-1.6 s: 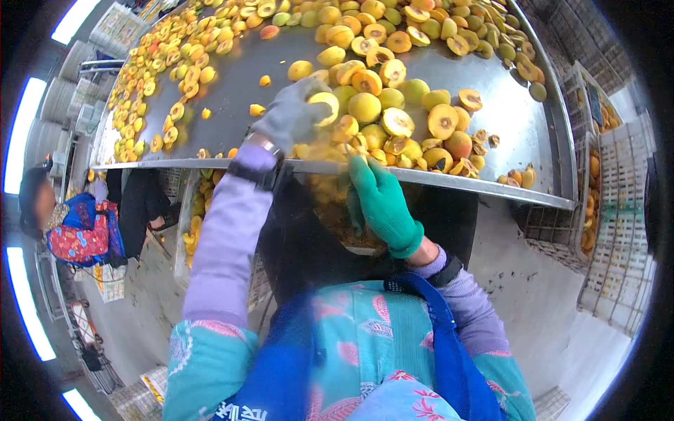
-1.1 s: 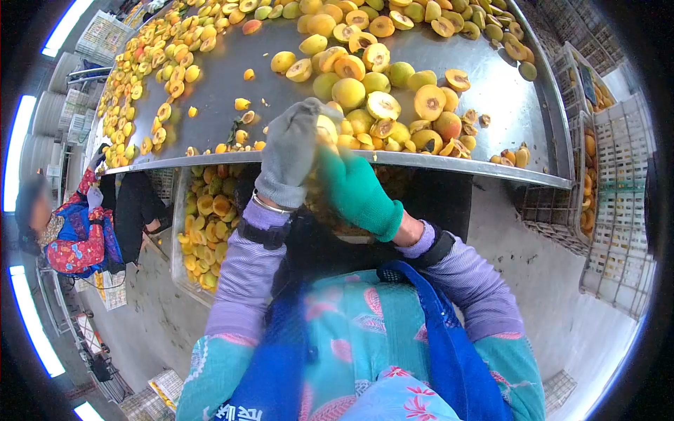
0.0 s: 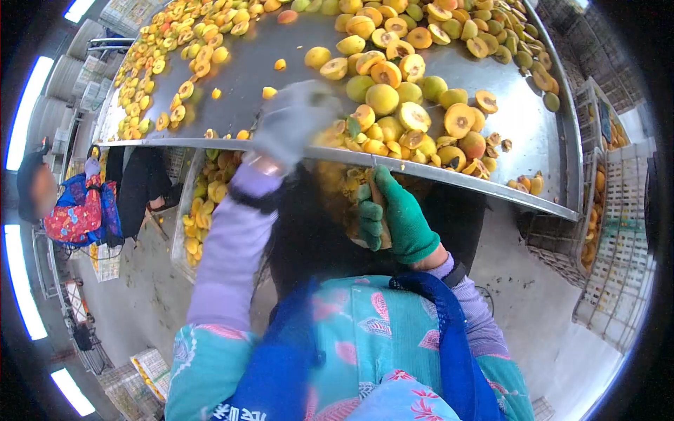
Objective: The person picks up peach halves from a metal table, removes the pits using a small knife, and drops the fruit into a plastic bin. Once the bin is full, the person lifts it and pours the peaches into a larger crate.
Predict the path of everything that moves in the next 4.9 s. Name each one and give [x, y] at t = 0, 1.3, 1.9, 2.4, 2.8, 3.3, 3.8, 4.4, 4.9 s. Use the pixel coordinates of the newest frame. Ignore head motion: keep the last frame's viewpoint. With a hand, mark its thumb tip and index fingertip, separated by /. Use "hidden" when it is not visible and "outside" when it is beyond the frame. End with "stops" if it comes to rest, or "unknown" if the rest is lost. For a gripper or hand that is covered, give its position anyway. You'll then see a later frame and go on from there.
small wooden-handled pitting knife: [377, 200] hidden [362, 188] [351, 169] [328, 194] [397, 178] [362, 146] [363, 154] [358, 161]
yellow peach half: [363, 116] [366, 131] [363, 141] [366, 137] [210, 183] hidden hidden hidden hidden
greenish-yellow peach half: [359, 87] [359, 87] [359, 87] [359, 87] [359, 87] [366, 86] [347, 134] [356, 139] [363, 138]
left hand: [330, 118]/[320, 105] [359, 112]/[364, 112] [363, 132]/[374, 120] [366, 113]/[378, 123] [202, 167]/[214, 167] [369, 101]/[369, 83] [348, 118]/[359, 110] [354, 129]/[355, 115] [361, 124]/[367, 119]
right hand: [383, 169]/[361, 196] [344, 172]/[345, 150] [369, 152]/[350, 184] [357, 146]/[347, 171] [335, 169]/[320, 202] [401, 153]/[379, 176] [362, 149]/[354, 157] [360, 178]/[358, 157] [350, 177]/[353, 162]

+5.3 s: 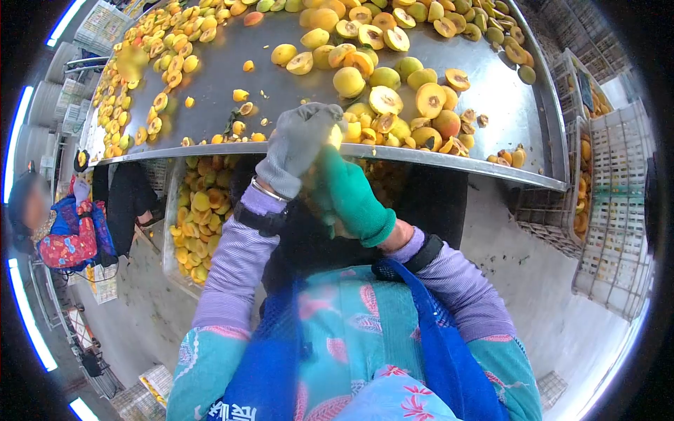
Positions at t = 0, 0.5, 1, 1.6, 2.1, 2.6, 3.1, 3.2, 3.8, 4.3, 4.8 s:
small wooden-handled pitting knife: [321, 155] [315, 163] [291, 183] [359, 134] [339, 138] [318, 142] [322, 158] [323, 162] [329, 182] [292, 192] [340, 172]
greenish-yellow peach half: [334, 136] [333, 128] [250, 160] hidden hidden hidden hidden hidden hidden hidden hidden
yellow peach half: [300, 63] [300, 63] [300, 63] [307, 70] [312, 131] [314, 127] [330, 128] [324, 126] [338, 131] [307, 147] hidden
left hand: [331, 110]/[337, 118] [332, 108]/[337, 112] [233, 151]/[250, 149] [308, 69]/[303, 55] [300, 104]/[312, 104] [283, 105]/[313, 110] [323, 99]/[337, 106] [312, 95]/[333, 105] [337, 102]/[349, 110] [282, 116]/[313, 150] [203, 186]/[198, 186]
right hand: [330, 148]/[313, 179] [324, 138]/[304, 167] [307, 158]/[293, 202] [360, 133]/[351, 150] [326, 138]/[327, 171] [317, 164]/[317, 148] [312, 168]/[318, 151] [316, 159]/[318, 147] [325, 151]/[312, 182] [297, 168]/[284, 205] [350, 147]/[333, 173]

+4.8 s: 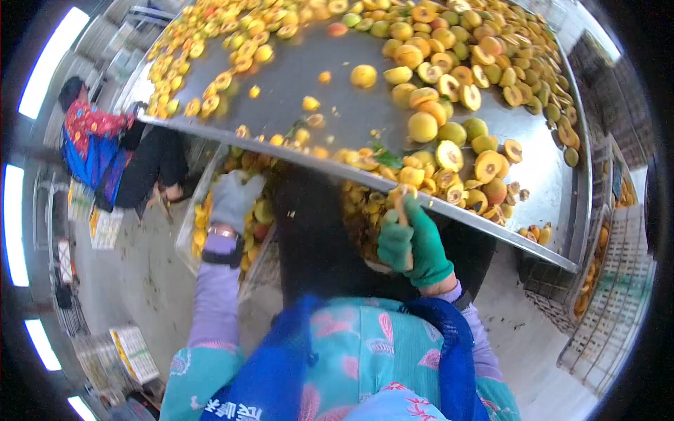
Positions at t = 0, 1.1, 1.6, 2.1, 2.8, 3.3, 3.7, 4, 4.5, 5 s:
small wooden-handled pitting knife: [402, 216] hidden [384, 198] [389, 233] [431, 149] [439, 137] [412, 179] [413, 182] [411, 187] [414, 177]
yellow peach half: [363, 76] [395, 146] [402, 168] hidden hidden hidden hidden hidden hidden hidden
yellow peach half: [422, 126] [422, 126] [422, 126] [422, 126] [419, 144] [419, 161] [403, 156] [404, 164] [416, 169] [414, 157]
left hand: [252, 181]/[245, 180] [403, 123]/[409, 135] [392, 149]/[402, 152] [268, 154]/[259, 147] [413, 138]/[416, 137] [415, 128]/[426, 137] [400, 143]/[407, 136] [413, 150]/[412, 145] [425, 147]/[429, 151] [420, 136]/[421, 135]
right hand: [415, 194]/[398, 216] [383, 182]/[383, 170] [397, 181]/[386, 211] [397, 207]/[381, 233] [417, 145]/[421, 142] [418, 135]/[419, 135] [408, 196]/[412, 178] [404, 196]/[403, 180] [397, 201]/[402, 179] [397, 188]/[405, 173]

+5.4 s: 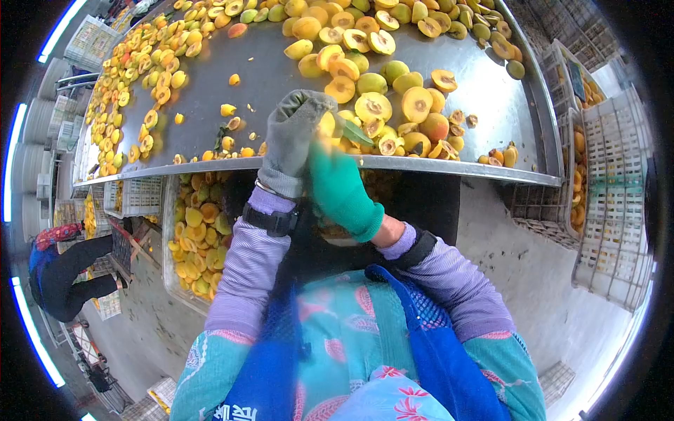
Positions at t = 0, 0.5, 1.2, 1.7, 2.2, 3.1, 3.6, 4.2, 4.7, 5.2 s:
small wooden-handled pitting knife: hidden hidden hidden [318, 183] [276, 215] [316, 155] [315, 216] [361, 154] [329, 116] [314, 156]
yellow peach half: [325, 124] [332, 137] [332, 138] [326, 134] hidden hidden hidden hidden hidden hidden
orange-yellow peach half: [339, 89] [339, 89] [339, 89] [339, 89] [339, 89] [317, 134] [302, 154] hidden hidden hidden
orange-yellow peach half: [330, 57] [330, 57] [330, 57] [330, 57] [330, 57] [330, 57] [330, 57] [330, 57] [307, 107] [310, 136]
left hand: [319, 101]/[328, 106] [333, 109]/[340, 114] [331, 128]/[341, 123] [314, 120]/[324, 111] [208, 193]/[203, 190] [300, 109]/[326, 113] [284, 124]/[313, 136] [220, 102]/[212, 96] [310, 89]/[313, 74] [295, 106]/[312, 114]
right hand: [309, 164]/[308, 146] [309, 166]/[322, 165] [316, 160]/[302, 173] [318, 148]/[321, 181] [272, 191]/[275, 232] [317, 174]/[315, 156] [299, 179]/[289, 200] [363, 127]/[348, 152] [322, 129]/[334, 127] [298, 180]/[312, 167]

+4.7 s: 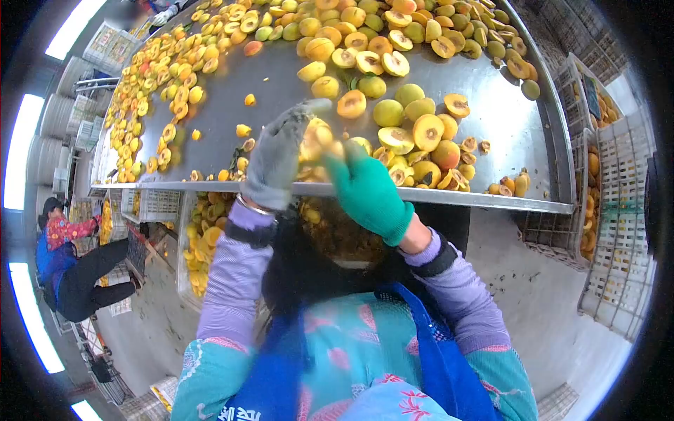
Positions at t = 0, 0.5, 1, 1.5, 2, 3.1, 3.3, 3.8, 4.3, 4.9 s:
small wooden-handled pitting knife: [336, 152] [321, 190] [309, 219] [355, 208] [358, 151] hidden hidden [286, 223] [308, 221] [296, 164]
orange-yellow peach half: [316, 139] [317, 170] [314, 167] hidden hidden hidden hidden hidden hidden hidden
orange-yellow peach half: [351, 103] [351, 103] [351, 103] [351, 103] [336, 135] [339, 174] [328, 175] [297, 177] hidden hidden
left hand: [318, 123]/[321, 107] [301, 143]/[320, 149] [296, 149]/[302, 138] [227, 147]/[223, 146] [334, 141]/[344, 110] [313, 163]/[325, 149] [319, 158]/[326, 159] [289, 160]/[302, 148] [219, 222]/[214, 212] [189, 295]/[179, 299]
right hand: [329, 165]/[341, 161] [304, 213]/[318, 200] [311, 190]/[298, 225] [357, 179]/[340, 199] [351, 169]/[350, 158] [315, 205]/[308, 218] [318, 198]/[308, 220] [290, 196]/[271, 224] [313, 191]/[293, 220] [283, 166]/[293, 171]

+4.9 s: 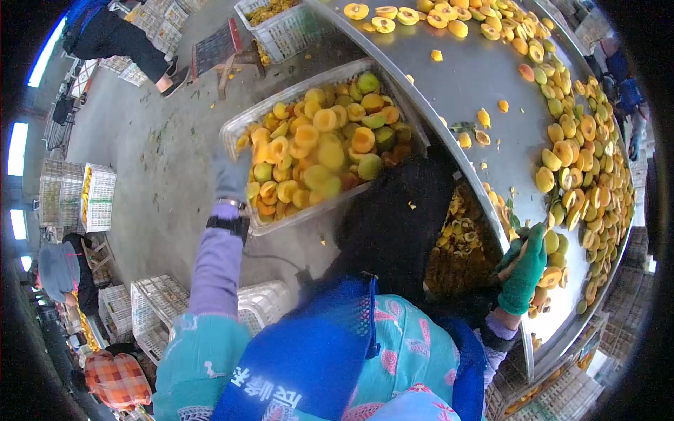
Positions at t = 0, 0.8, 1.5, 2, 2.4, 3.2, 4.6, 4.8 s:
small wooden-handled pitting knife: [535, 234] [517, 195] [515, 196] [516, 206] stops
white plastic bin of peach halves: [316, 145] [329, 141] [338, 144] [338, 149] [329, 137] [337, 141] [340, 156] [338, 142]
left hand: [250, 152]/[231, 142] [237, 139]/[255, 148] [249, 144]/[258, 160] [250, 149]/[247, 164] [253, 149]/[249, 161] [258, 150]/[262, 157] [265, 154]/[266, 157] [258, 142]/[266, 147]
right hand: [534, 228]/[523, 229] [507, 199]/[516, 192] [515, 199]/[522, 197] [390, 151]/[391, 135] [397, 98]/[404, 106] [424, 121]/[431, 115] [390, 173]/[397, 170] [374, 176]/[376, 182]

